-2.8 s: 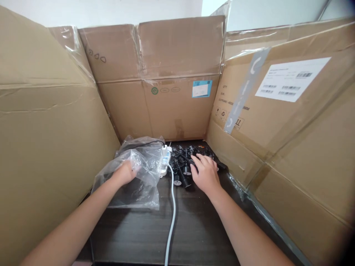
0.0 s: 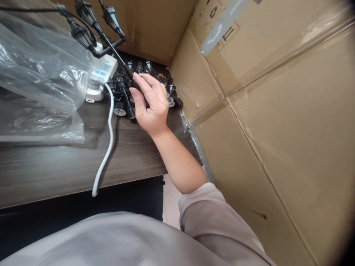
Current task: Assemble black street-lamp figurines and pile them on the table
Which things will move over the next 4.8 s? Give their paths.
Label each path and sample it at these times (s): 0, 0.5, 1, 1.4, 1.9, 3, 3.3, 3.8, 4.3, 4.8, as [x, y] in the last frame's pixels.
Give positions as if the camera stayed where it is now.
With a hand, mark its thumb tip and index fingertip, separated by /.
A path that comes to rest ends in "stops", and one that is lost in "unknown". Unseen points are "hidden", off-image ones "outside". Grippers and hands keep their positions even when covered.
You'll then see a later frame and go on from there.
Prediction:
black three-lantern street-lamp figurine: [114, 50] [110, 47] [102, 68] [89, 97] [97, 117] [95, 120] [92, 113] [94, 115] stops
right hand: [124, 93]/[123, 76] [135, 88]/[130, 75] [119, 104]/[114, 86] [96, 134]/[91, 113] [110, 109]/[110, 119] [104, 111]/[112, 127] [100, 108]/[106, 124] [102, 113]/[103, 126] [102, 114]/[101, 126] [101, 113]/[99, 122]

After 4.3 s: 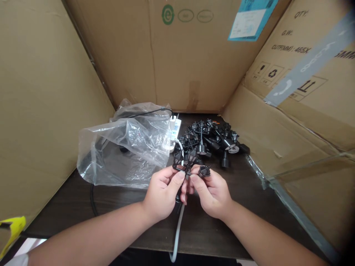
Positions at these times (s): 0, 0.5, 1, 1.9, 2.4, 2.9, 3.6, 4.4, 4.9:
black three-lantern street-lamp figurine: [186, 174] [186, 176] [185, 171] [187, 175] [188, 176] [188, 175] [190, 181] [189, 178] [190, 177]
left hand: [186, 171]/[186, 186] [186, 171]/[185, 188] [184, 167]/[185, 180] [189, 171]/[189, 181] [188, 177]/[187, 188] [187, 169]/[188, 167] [187, 173]/[183, 189] [182, 172]/[184, 181] [182, 173]/[186, 177]
right hand: [193, 176]/[193, 187] [193, 176]/[192, 183] [189, 171]/[189, 180] [190, 174]/[192, 184] [188, 176]/[195, 187] [193, 168]/[200, 182] [190, 185]/[193, 193] [188, 184]/[193, 192] [189, 181]/[195, 185]

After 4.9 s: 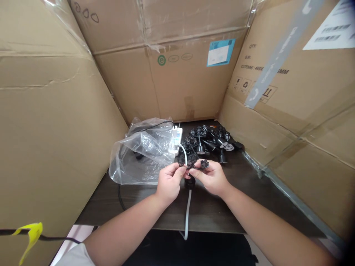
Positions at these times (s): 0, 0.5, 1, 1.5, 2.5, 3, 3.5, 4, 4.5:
black three-lantern street-lamp figurine: [190, 168] [190, 169] [190, 170] [192, 172] [191, 171] [194, 173] [193, 170] [193, 172] [140, 170]
left hand: [184, 166]/[188, 170] [187, 168]/[189, 174] [186, 170]/[190, 176] [185, 172]/[191, 175] [184, 171]/[189, 172] [187, 173]/[194, 175] [187, 172]/[193, 174] [191, 175]/[196, 175] [137, 169]/[144, 170]
right hand: [189, 170]/[194, 174] [189, 171]/[193, 175] [190, 174]/[192, 175] [190, 177]/[192, 175] [195, 173]/[194, 176] [192, 174]/[192, 178] [197, 172]/[197, 178] [194, 173]/[199, 185] [193, 164]/[193, 158]

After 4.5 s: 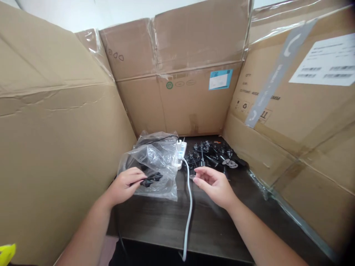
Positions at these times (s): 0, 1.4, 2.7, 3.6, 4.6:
black three-lantern street-lamp figurine: [144, 180] [149, 173] [149, 170] stops
black three-lantern street-lamp figurine: hidden [202, 160] [183, 178] stops
left hand: [142, 179]/[149, 180] [154, 169]/[152, 175] [187, 182]/[188, 195] [186, 182]/[188, 184] [185, 184]/[187, 187]
right hand: [194, 179]/[194, 173] [199, 163]/[198, 158] [188, 180]/[188, 186] [189, 184]/[190, 194] [191, 186]/[189, 191]

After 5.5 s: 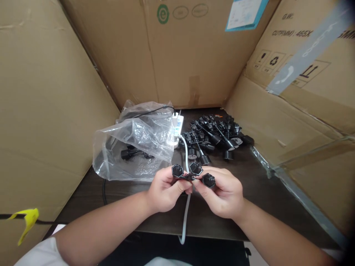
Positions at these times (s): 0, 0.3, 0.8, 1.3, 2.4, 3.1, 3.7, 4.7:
black three-lantern street-lamp figurine: [190, 177] [191, 179] [191, 176] [141, 169] [138, 159] stops
black three-lantern street-lamp figurine: hidden hidden hidden [223, 132] [195, 143] [190, 168] [192, 168] [187, 166]
left hand: [191, 181]/[191, 188] [191, 183]/[189, 187] [191, 181]/[190, 187] [138, 167]/[148, 167] [177, 165]/[179, 160] [193, 172]/[193, 187] [192, 170]/[190, 184] [188, 168]/[191, 173]
right hand: [196, 182]/[195, 192] [197, 183]/[196, 191] [196, 181]/[197, 190] [224, 138]/[226, 133] [206, 161]/[210, 154] [196, 169]/[195, 176] [198, 175]/[196, 183] [192, 169]/[192, 179]

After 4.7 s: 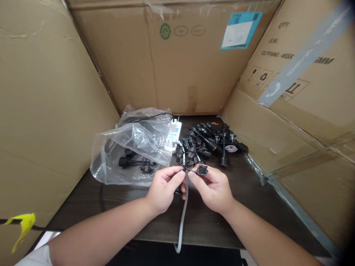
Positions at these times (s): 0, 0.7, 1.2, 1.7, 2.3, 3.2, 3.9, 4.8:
right hand: [189, 174]/[189, 184] [188, 173]/[194, 157] [191, 176]/[201, 155] [192, 174]/[196, 160] [192, 174]/[196, 159] [194, 169]/[194, 178] [192, 172]/[193, 184] [191, 170]/[191, 184]

